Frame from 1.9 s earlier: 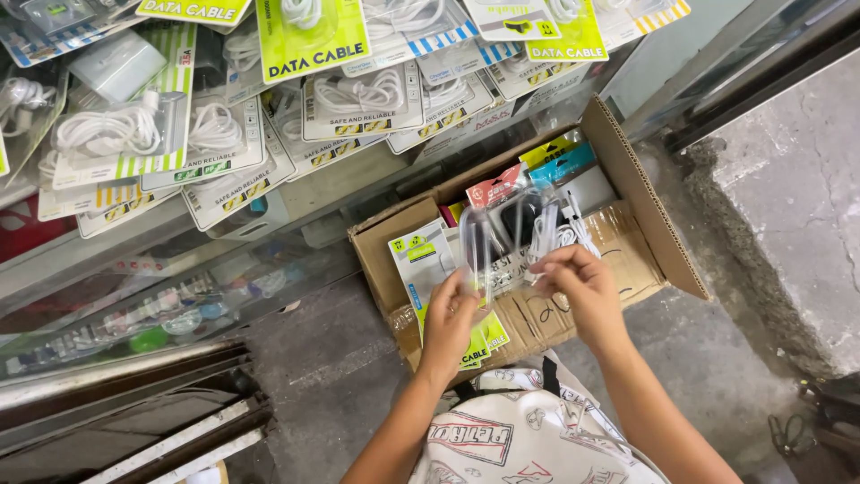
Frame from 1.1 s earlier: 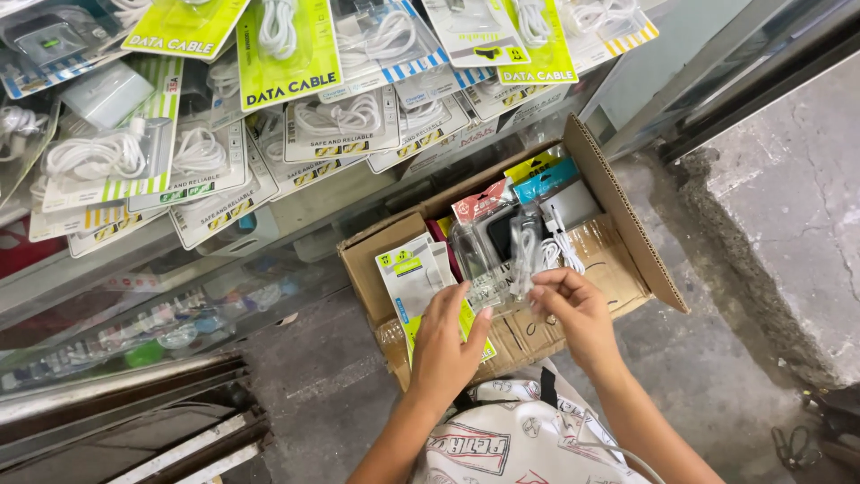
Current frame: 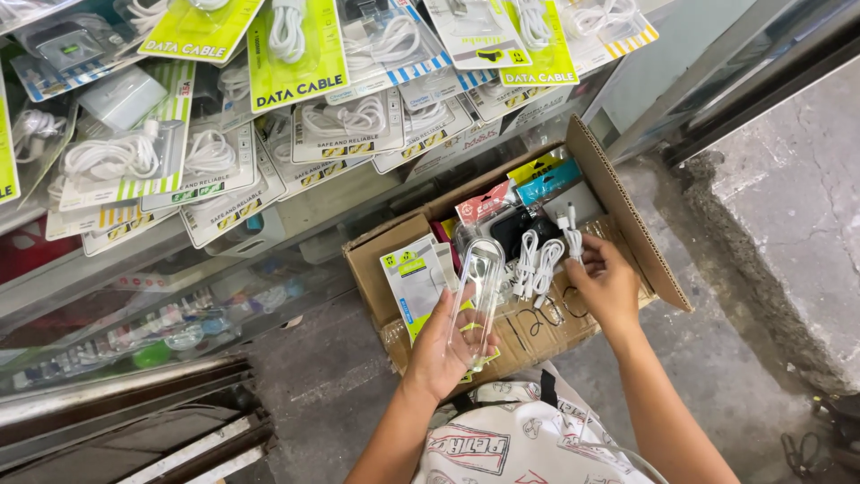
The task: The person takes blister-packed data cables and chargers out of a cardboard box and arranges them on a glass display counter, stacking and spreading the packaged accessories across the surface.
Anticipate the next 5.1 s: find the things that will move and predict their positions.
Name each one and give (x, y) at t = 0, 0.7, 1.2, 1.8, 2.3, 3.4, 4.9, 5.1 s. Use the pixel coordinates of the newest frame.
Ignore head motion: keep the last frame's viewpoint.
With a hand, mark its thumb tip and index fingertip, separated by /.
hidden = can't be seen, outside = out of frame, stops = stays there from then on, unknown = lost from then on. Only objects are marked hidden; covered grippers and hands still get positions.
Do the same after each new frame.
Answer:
clear plastic blister tray: (477, 298) (452, 285) (466, 294) (471, 295) (482, 298) (451, 317) (510, 285) (526, 275)
coiled white cable: (572, 239) (524, 314) (506, 286) (464, 292) (475, 292) (446, 319) (514, 288) (528, 277)
green and white data cable card: (418, 290) (418, 290) (418, 290) (418, 290) (418, 290) (418, 290) (418, 290) (430, 314)
left hand: (441, 295)/(476, 289) (460, 318)/(461, 274) (464, 330)/(473, 282) (468, 328)/(482, 289) (473, 326)/(493, 303) (436, 299)/(438, 277) (424, 287)/(391, 244) (415, 283)/(388, 245)
right hand: (569, 264)/(582, 239) (547, 314)/(530, 305) (511, 313)/(500, 292) (486, 304)/(486, 280) (489, 319)/(488, 284) (476, 336)/(471, 301) (533, 322)/(525, 291) (554, 294)/(540, 267)

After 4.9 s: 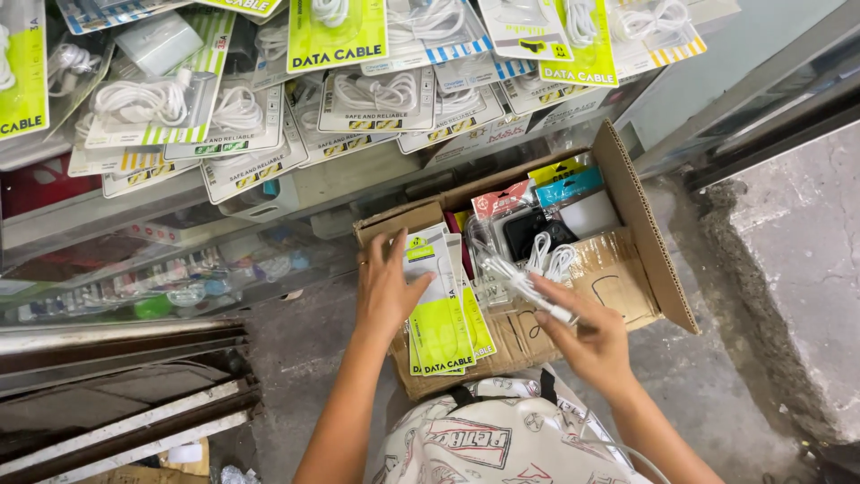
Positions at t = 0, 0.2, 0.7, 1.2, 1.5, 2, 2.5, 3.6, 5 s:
clear plastic blister tray: (519, 282) (534, 276) (542, 285) (517, 292) (524, 302) (520, 286) (509, 259) (517, 254) (492, 287)
coiled white cable: (524, 285) (537, 277) (542, 284) (515, 294) (522, 308) (516, 291) (504, 266) (511, 263) (491, 291)
green and white data cable card: (433, 301) (438, 301) (429, 303) (409, 396) (400, 395) (339, 386) (335, 344) (334, 350) (359, 371)
left hand: (430, 276)/(402, 228) (421, 270)/(398, 229) (395, 251)/(386, 237) (431, 310)/(441, 303) (401, 412)/(420, 356) (332, 411)/(406, 333) (332, 344)/(414, 318) (328, 344)/(409, 322) (343, 346)/(420, 332)
right hand: (537, 322)/(534, 289) (560, 297)/(549, 269) (565, 293)/(549, 275) (553, 298)/(538, 282) (554, 304)/(538, 288) (553, 281)/(532, 269) (528, 244)/(513, 238) (544, 244)/(525, 230) (522, 267)/(507, 256)

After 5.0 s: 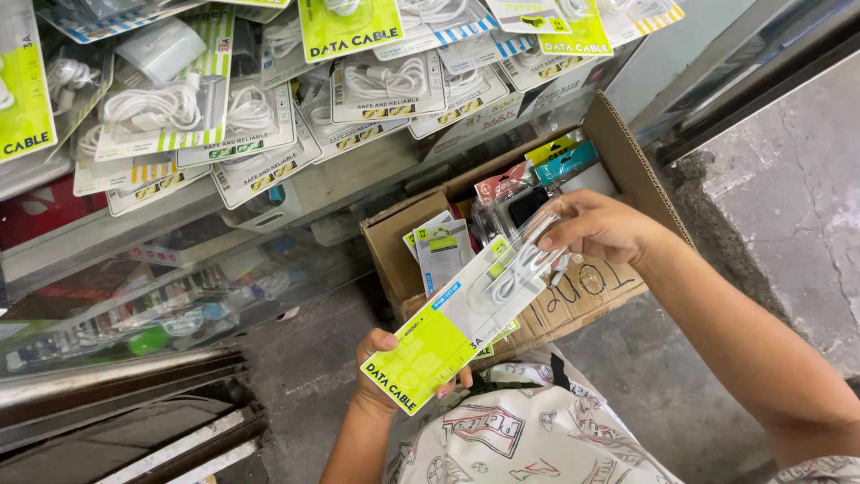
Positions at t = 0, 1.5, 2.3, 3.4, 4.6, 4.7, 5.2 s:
clear plastic blister tray: (521, 266) (480, 272) (510, 309) hidden (507, 258) (506, 251) (481, 272)
coiled white cable: (521, 270) (477, 277) (510, 309) hidden (503, 265) (503, 258) (479, 278)
green and white data cable card: (450, 327) (459, 303) (487, 323) (478, 330) (472, 298) (472, 295) (470, 278)
left hand: (386, 337)/(458, 318) (420, 346)/(472, 286) (416, 381)/(460, 322) (393, 397)/(451, 327) (432, 313)/(490, 288) (432, 310)/(494, 288) (437, 291)/(485, 276)
right hand: (550, 243)/(532, 235) (482, 297)/(492, 229) (506, 323)/(562, 257) (562, 315)/(601, 298) (513, 260)/(527, 195) (503, 280)/(523, 187) (479, 310)/(484, 221)

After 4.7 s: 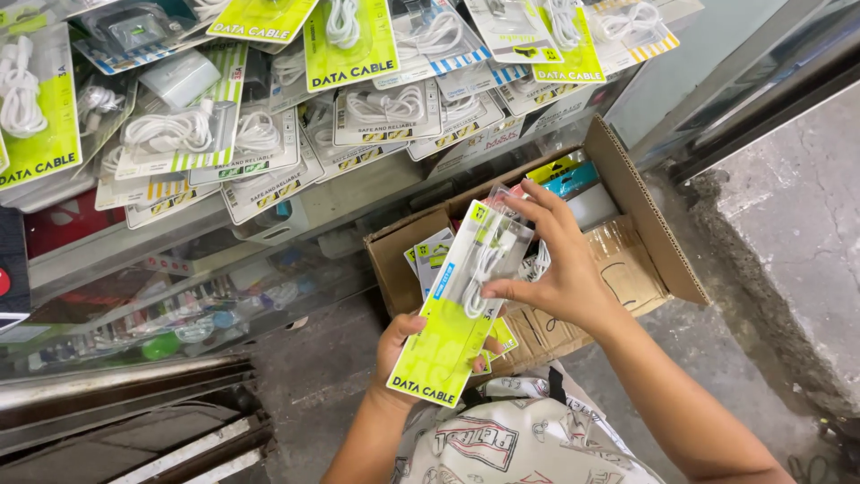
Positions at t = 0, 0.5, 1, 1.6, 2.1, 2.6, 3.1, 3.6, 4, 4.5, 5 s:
clear plastic blister tray: (486, 265) (464, 285) (462, 300) (414, 285) (156, 196) outside outside outside outside hidden hidden
coiled white cable: (484, 272) (461, 290) (462, 304) (410, 289) (149, 196) outside outside outside outside hidden hidden
green and white data cable card: (454, 307) (455, 290) (456, 295) (422, 282) (209, 201) (40, 55) (34, 47) stops
left hand: (418, 320)/(482, 299) (425, 301)/(473, 287) (423, 303)/(467, 282) (316, 292)/(390, 281) (111, 242)/(102, 190) (67, 162)/(13, 113) (73, 160)/(15, 106) (227, 264)/(230, 221) (437, 326)/(411, 274) (471, 307)/(459, 283) (518, 296)/(506, 308)
right hand: (487, 292)/(507, 201) (464, 321)/(469, 234) (478, 306)/(485, 236) (491, 223)/(484, 215) (302, 199)/(303, 193) (104, 99)/(105, 90) (90, 100)/(91, 95) (234, 256)/(224, 245) (446, 277)/(393, 302) (598, 246)/(588, 240) (549, 236)/(565, 221)

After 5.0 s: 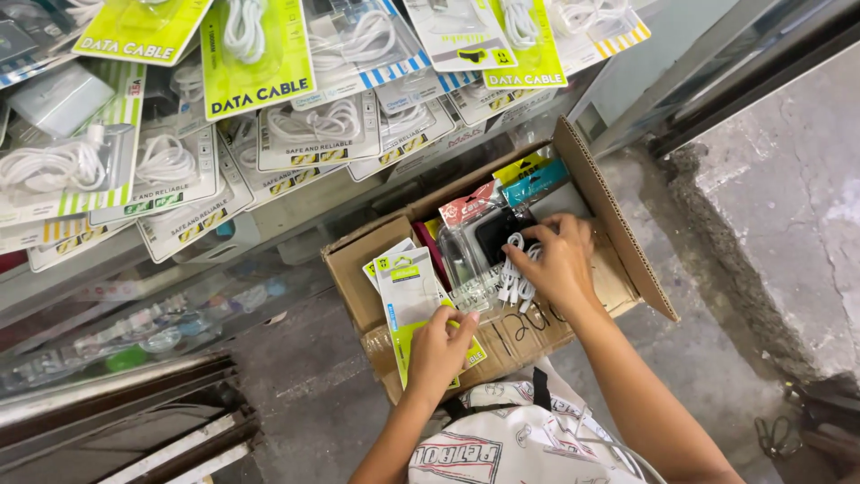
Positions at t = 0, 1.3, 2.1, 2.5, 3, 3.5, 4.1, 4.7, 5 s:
clear plastic blister tray: (465, 266) (466, 281) (454, 319) (427, 314) (395, 325) (380, 325) (407, 328) (415, 295) (455, 267)
coiled white cable: (512, 265) (470, 273) (483, 302) (470, 302) (490, 261) (457, 331) (452, 327) (456, 295) (515, 269)
clear plastic blister tray: hidden (468, 280) (457, 321) (431, 318) (426, 337) (418, 335) (446, 333) (451, 296) (511, 270)
left hand: (477, 318)/(466, 329) (473, 354)/(457, 351) (464, 359)/(450, 303) (457, 361)/(436, 316) (424, 360)/(426, 297) (412, 354)/(414, 292) (436, 370)/(450, 306) (444, 332)/(447, 280) (472, 287)/(467, 260)
right hand: (508, 252)/(525, 235) (481, 303)/(482, 276) (479, 327)/(472, 296) (456, 332)/(457, 297) (510, 286)/(491, 265) (489, 360)/(477, 362) (440, 305)/(441, 292) (453, 366)/(469, 280) (504, 322)/(534, 254)

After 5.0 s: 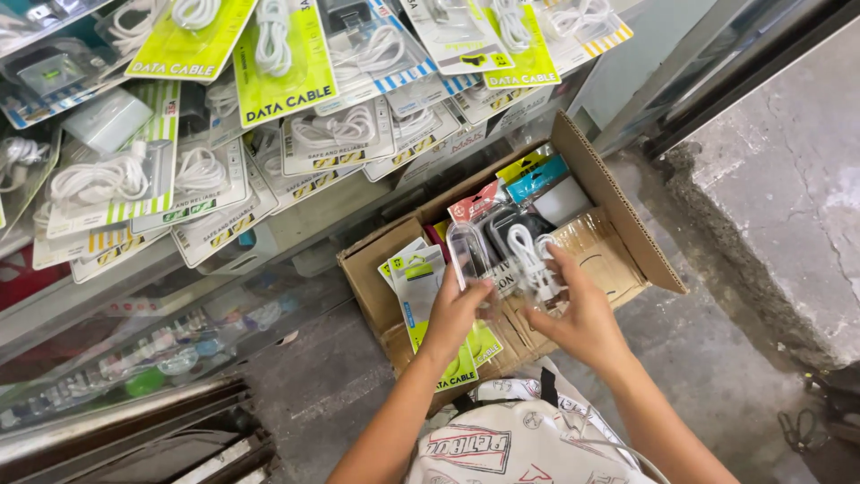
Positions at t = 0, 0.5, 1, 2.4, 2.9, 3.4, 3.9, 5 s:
clear plastic blister tray: (472, 265) (479, 246) (479, 246) (479, 246) hidden hidden hidden hidden
coiled white cable: (531, 262) (543, 263) (483, 296) (446, 352) (489, 280) (493, 254) (492, 247) (446, 268)
clear plastic blister tray: (527, 262) (540, 262) (484, 297) (443, 356) (484, 278) (487, 249) (489, 244) (442, 266)
green and white data cable card: (430, 312) (430, 312) (430, 312) (430, 312) (446, 327) (435, 331) (410, 343) (389, 327)
left hand: (490, 283)/(483, 259) (508, 295)/(473, 252) (472, 272)/(461, 255) (419, 333)/(449, 323) (464, 349)/(419, 329) (433, 339)/(407, 330) (399, 345)/(408, 308) (404, 315)/(370, 283)
right hand: (525, 313)/(548, 246) (535, 312)/(566, 247) (497, 345)/(501, 272) (503, 362)/(483, 352) (534, 309)/(524, 289) (526, 281)/(527, 253) (526, 229)/(514, 209) (472, 297)/(466, 285)

